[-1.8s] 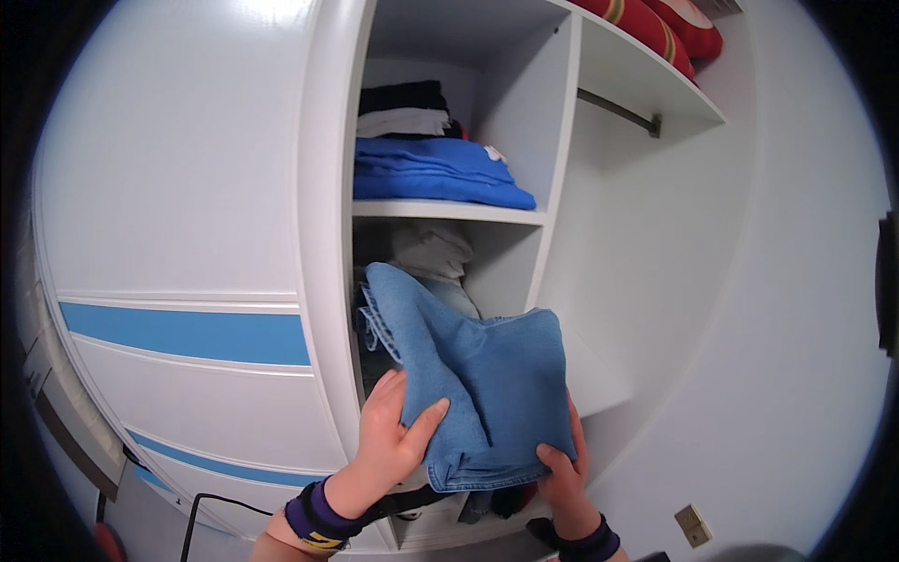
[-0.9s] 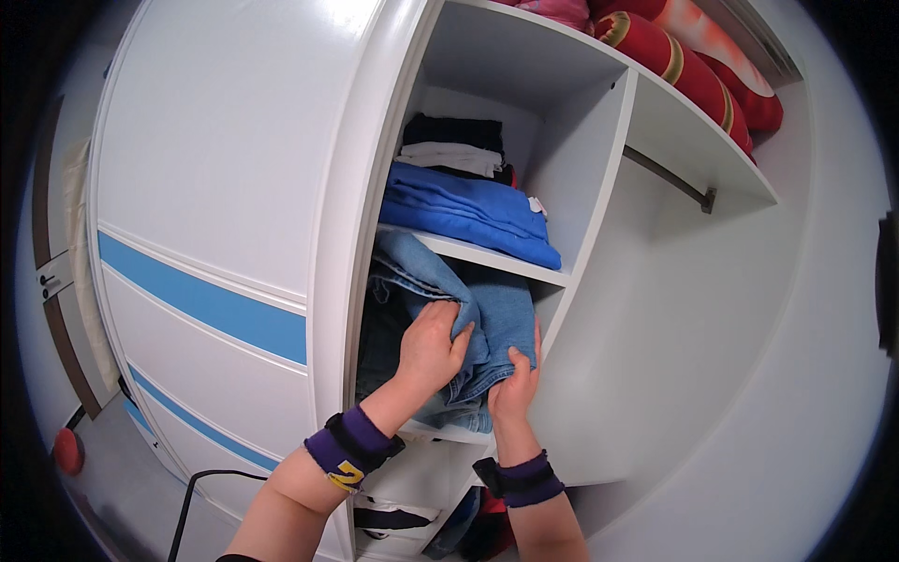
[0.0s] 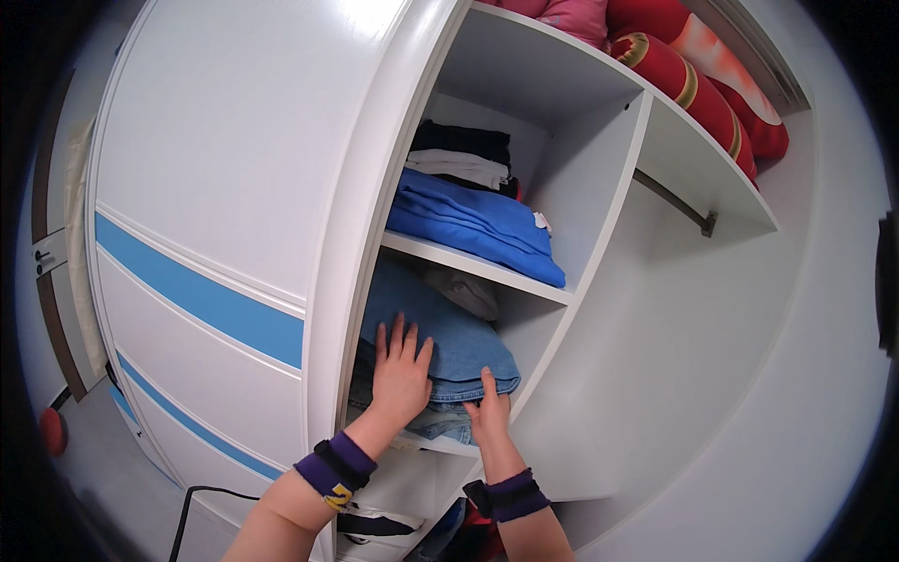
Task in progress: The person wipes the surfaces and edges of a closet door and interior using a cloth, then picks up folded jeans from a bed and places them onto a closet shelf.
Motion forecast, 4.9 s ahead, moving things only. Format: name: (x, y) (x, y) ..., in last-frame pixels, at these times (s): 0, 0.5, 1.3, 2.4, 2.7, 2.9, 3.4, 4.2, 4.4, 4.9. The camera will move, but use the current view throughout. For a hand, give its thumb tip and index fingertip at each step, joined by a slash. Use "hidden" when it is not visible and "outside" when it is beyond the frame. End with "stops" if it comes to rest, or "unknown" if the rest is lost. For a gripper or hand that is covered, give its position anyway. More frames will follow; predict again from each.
left hand: (423, 376)/(429, 340) (408, 359)/(420, 326) (418, 421)/(428, 390) outside outside unknown
right hand: (489, 377)/(488, 377) (471, 397)/(469, 393) (467, 425)/(452, 428) outside unknown

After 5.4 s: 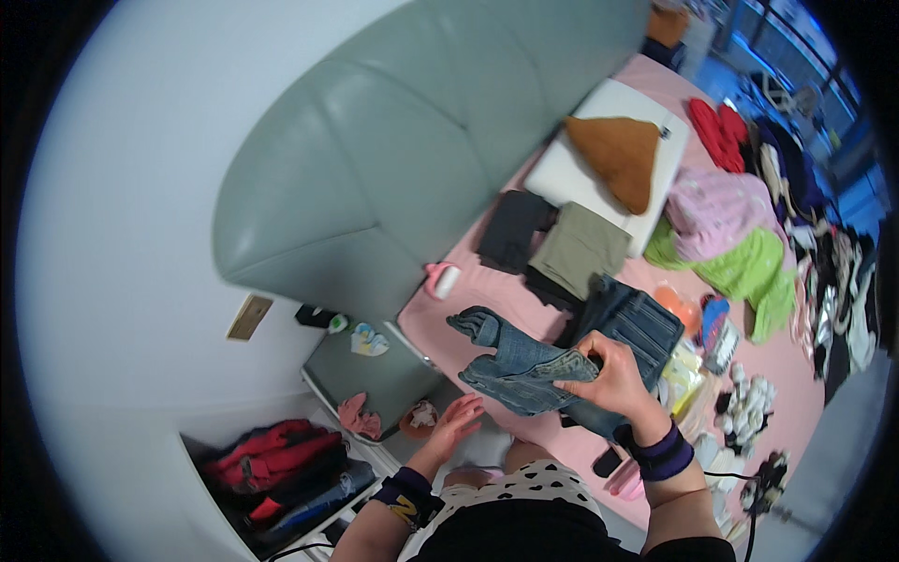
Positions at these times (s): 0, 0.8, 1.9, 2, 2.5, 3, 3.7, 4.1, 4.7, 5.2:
folded dark faded jeans: (523, 365) (286, 526) outside outside outside outside outside outside hidden hidden
left hand: (467, 405)/(475, 396) outside/(311, 540) outside outside outside outside (338, 561)/(325, 552) (348, 532)/(336, 517) (464, 461)/(459, 440) (545, 425)/(546, 413)
right hand: (562, 393)/(586, 369) (287, 530)/(283, 517) outside outside outside outside (348, 519)/(341, 515) (368, 486)/(364, 476) (555, 403)/(554, 392) (631, 431)/(650, 426)

